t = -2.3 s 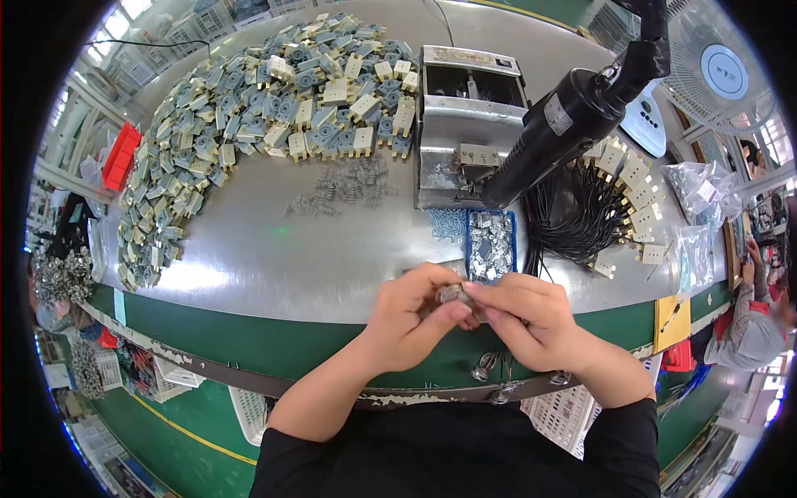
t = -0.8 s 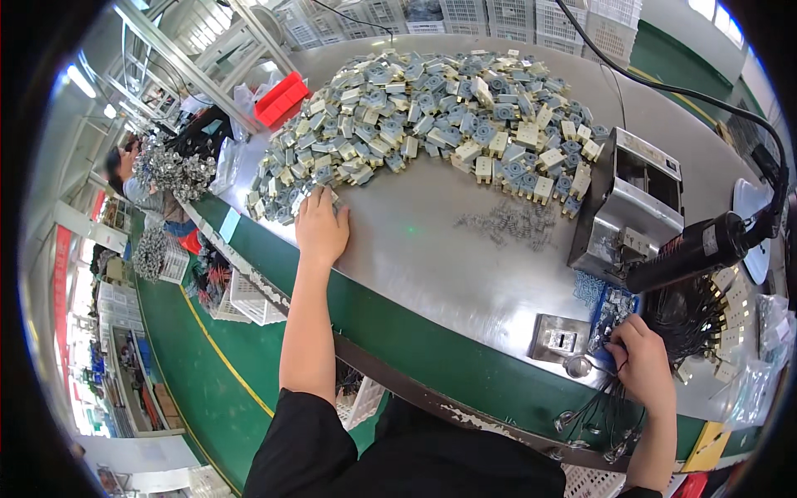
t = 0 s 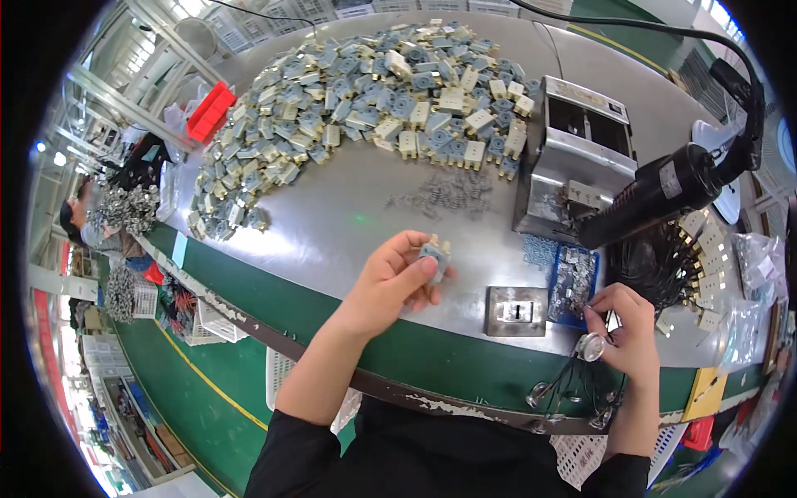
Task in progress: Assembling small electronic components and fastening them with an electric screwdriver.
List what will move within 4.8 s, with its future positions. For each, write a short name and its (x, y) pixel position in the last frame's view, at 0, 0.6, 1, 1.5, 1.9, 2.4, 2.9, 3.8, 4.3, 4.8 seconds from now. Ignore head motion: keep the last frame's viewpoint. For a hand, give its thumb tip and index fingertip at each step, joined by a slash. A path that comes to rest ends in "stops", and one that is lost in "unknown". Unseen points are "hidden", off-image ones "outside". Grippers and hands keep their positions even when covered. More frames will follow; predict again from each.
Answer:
round metal capsule with black lead: (590, 347) (579, 362) (579, 366) (573, 362) (579, 362) (572, 357) (537, 272) (523, 257) (563, 315) (571, 293)
grey and cream switch body: (433, 258) (513, 285) (525, 311) (521, 311) stops
left hand: (429, 260)/(437, 240) (500, 291)/(511, 252) (522, 329)/(525, 304) (517, 324)/(519, 312) (476, 238)/(478, 220) (480, 246)/(479, 239) (532, 292)/(535, 287) (503, 276)/(500, 265) (498, 285)/(509, 275) (517, 322)/(518, 308)
right hand: (590, 313)/(600, 313) (590, 322)/(600, 324) (590, 323)/(602, 324) (588, 321)/(598, 325) (588, 323)/(582, 308) (582, 337)/(572, 320) (540, 305)/(547, 282) (537, 280)/(543, 272) (594, 316)/(577, 322) (599, 306)/(582, 302)

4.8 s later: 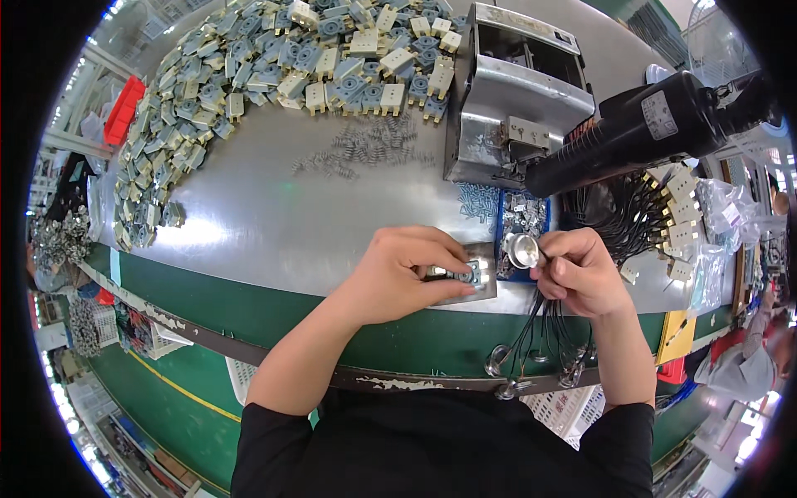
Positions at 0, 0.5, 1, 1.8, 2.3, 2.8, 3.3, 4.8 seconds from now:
round metal capsule with black lead: (523, 250) (488, 241) (468, 275) (469, 277) (467, 272) (473, 267) (462, 265) (464, 267)
left hand: (463, 287)/(461, 272) (467, 291)/(464, 250) (471, 293)/(472, 256) (468, 292)/(470, 266) (463, 290)/(468, 261) (462, 287)/(471, 257) (465, 286)/(471, 257) (466, 287)/(467, 252)
right hand: (559, 264)/(536, 259) (525, 262)/(514, 254) (505, 269)/(501, 259) (498, 274)/(493, 265) (496, 277)/(489, 267) (507, 258)/(491, 251) (511, 240)/(498, 227) (488, 266)/(481, 248)

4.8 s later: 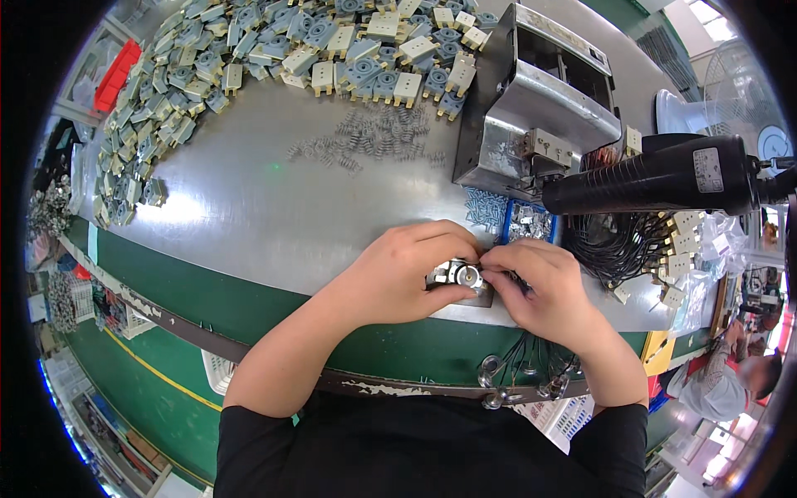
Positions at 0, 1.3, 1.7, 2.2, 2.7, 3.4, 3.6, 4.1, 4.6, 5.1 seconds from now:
black electric screwdriver: (658, 178) (699, 141) (677, 125) (680, 130) (669, 189) (643, 225) (636, 208) (651, 209) (650, 217) (664, 231)
right hand: (491, 277)/(488, 259) (767, 205)/(671, 70) (751, 172)/(657, 60) (756, 178)/(655, 64) (749, 255)/(638, 88) (727, 320)/(623, 101) (712, 304)/(560, 96) (732, 308)/(582, 90) (725, 323)/(598, 96) (751, 320)/(621, 98)

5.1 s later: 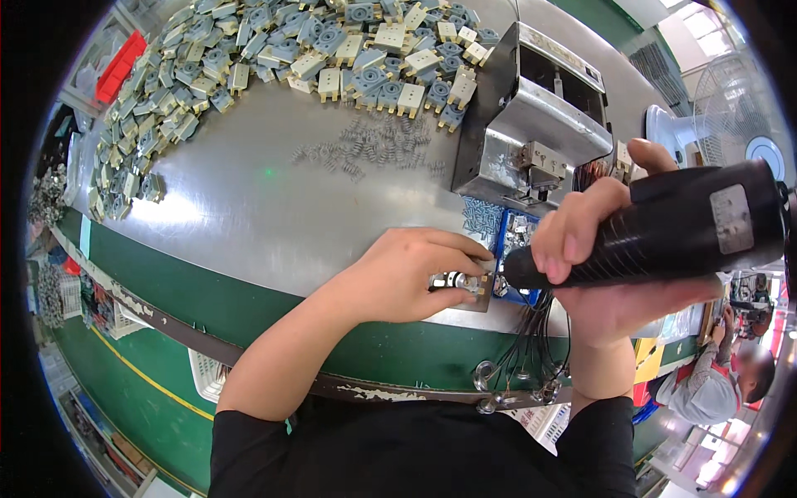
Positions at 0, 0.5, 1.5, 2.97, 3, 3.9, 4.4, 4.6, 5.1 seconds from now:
black electric screwdriver: (654, 232) (646, 262) (633, 310) (654, 184) (658, 194) (615, 257) (613, 276) (610, 280) (640, 179)
round metal capsule with black lead: (460, 281) (462, 279) (459, 278) (464, 280) (464, 280) (460, 279) (457, 280) (457, 278) (472, 294)
grey and cream switch body: (452, 283) (455, 281) (454, 280) (455, 281) (455, 282) hidden hidden hidden (461, 296)
right hand: (738, 307)/(616, 113) (704, 356)/(624, 152) (629, 423)/(592, 260) (741, 224)/(629, 90) (750, 248)/(636, 91) (640, 402)/(545, 160) (626, 452)/(537, 195) (642, 469)/(545, 189) (658, 281)/(610, 115)

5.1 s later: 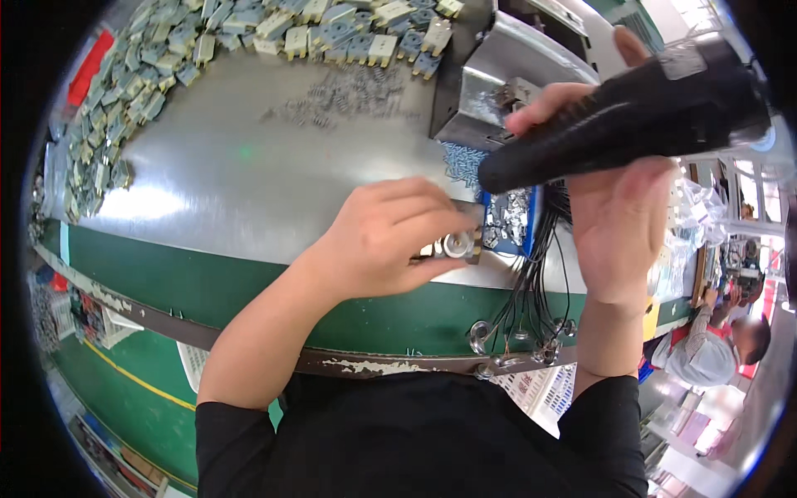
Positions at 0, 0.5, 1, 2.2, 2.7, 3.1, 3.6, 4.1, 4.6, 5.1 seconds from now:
black electric screwdriver: (629, 118) (637, 99) stops
round metal capsule with black lead: hidden hidden hidden (619, 338) (447, 262) (437, 225) (485, 247) (481, 284) (459, 277) (469, 251)
left hand: (452, 258)/(468, 229) (450, 266)/(460, 244) (462, 265)/(452, 246) (483, 330)/(493, 310) (462, 282)/(461, 247) (456, 250)/(443, 232) (484, 252)/(490, 233) (472, 305)/(486, 264) (473, 320)/(451, 269) (464, 258)/(457, 243)
right hand: (679, 185)/(593, 38) (489, 277)/(489, 209) (470, 265)/(474, 227) (606, 275)/(594, 248) (484, 255)/(489, 240) (488, 248)/(483, 239) (520, 250)/(521, 242) (514, 286)/(521, 273) (491, 272)/(506, 268) (495, 253)/(508, 236)

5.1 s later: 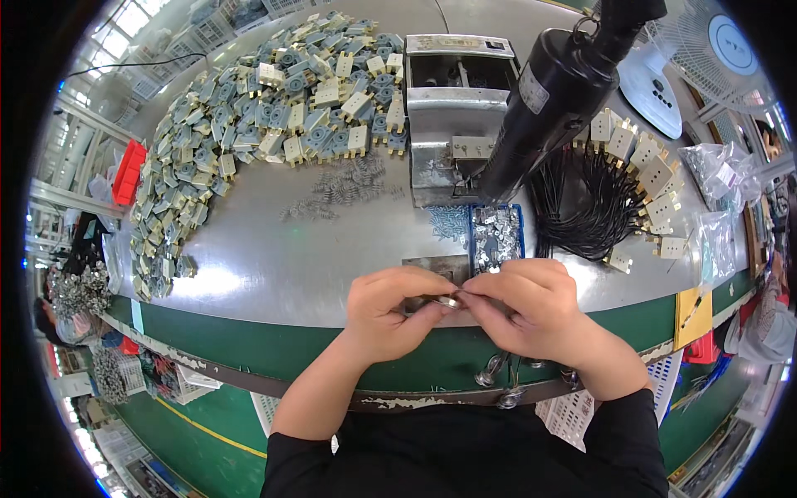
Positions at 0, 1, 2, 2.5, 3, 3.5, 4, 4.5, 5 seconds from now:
round metal capsule with black lead: (446, 301) (450, 319) (442, 278) (530, 275) (495, 272) (493, 255) (517, 265) (539, 281) (505, 310)
grey and cream switch body: hidden hidden (183, 264) (183, 264) (202, 282) (272, 316) (413, 291) (415, 277) (437, 284)
left hand: (450, 306)/(437, 296) (437, 313)/(459, 320) (440, 281)/(436, 263) (338, 258)/(319, 233) (215, 280)/(199, 279) (293, 318)/(257, 300) (426, 298)/(427, 276) (420, 294)/(424, 266) (429, 266)/(430, 244)
right hand: (468, 299)/(468, 285) (491, 324)/(462, 303) (481, 287)/(452, 261) (520, 286)/(508, 256) (522, 265)/(519, 253) (524, 257)/(526, 252) (533, 269)/(538, 258) (544, 283)/(527, 273) (531, 307)/(528, 300)

